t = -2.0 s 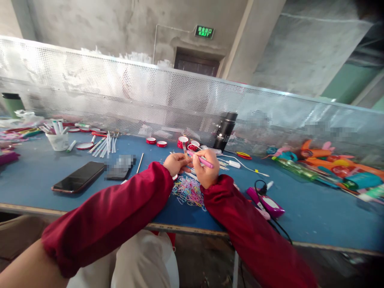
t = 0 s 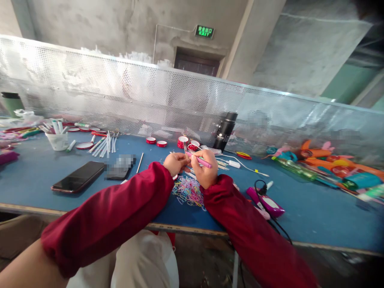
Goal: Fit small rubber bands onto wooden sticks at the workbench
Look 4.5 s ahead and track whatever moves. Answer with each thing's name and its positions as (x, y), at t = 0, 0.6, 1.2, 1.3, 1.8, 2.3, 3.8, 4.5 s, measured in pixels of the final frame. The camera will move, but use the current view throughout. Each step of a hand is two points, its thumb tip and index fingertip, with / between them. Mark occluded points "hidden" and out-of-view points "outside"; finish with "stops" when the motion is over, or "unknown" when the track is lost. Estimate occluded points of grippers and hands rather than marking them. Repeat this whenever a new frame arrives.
pink hook tool: (200, 161) (200, 161) (202, 156) (199, 159) (195, 158) (192, 158) (189, 163) (204, 157)
wooden stick with rubber bands: (185, 150) (186, 151) (184, 151) (182, 152) (184, 150) (184, 152) (182, 154) (176, 149)
left hand: (193, 159)/(191, 162) (193, 160)/(191, 162) (188, 156)/(188, 159) (188, 157)/(188, 159) (187, 158)/(188, 160) (187, 155)/(188, 160) (185, 161)/(186, 162) (180, 154)/(182, 156)
right hand: (194, 157)/(194, 158) (194, 157)/(194, 158) (195, 154)/(193, 149) (189, 157)/(191, 149) (182, 162)/(187, 151) (182, 162)/(184, 156) (180, 164)/(183, 160) (198, 152)/(198, 149)

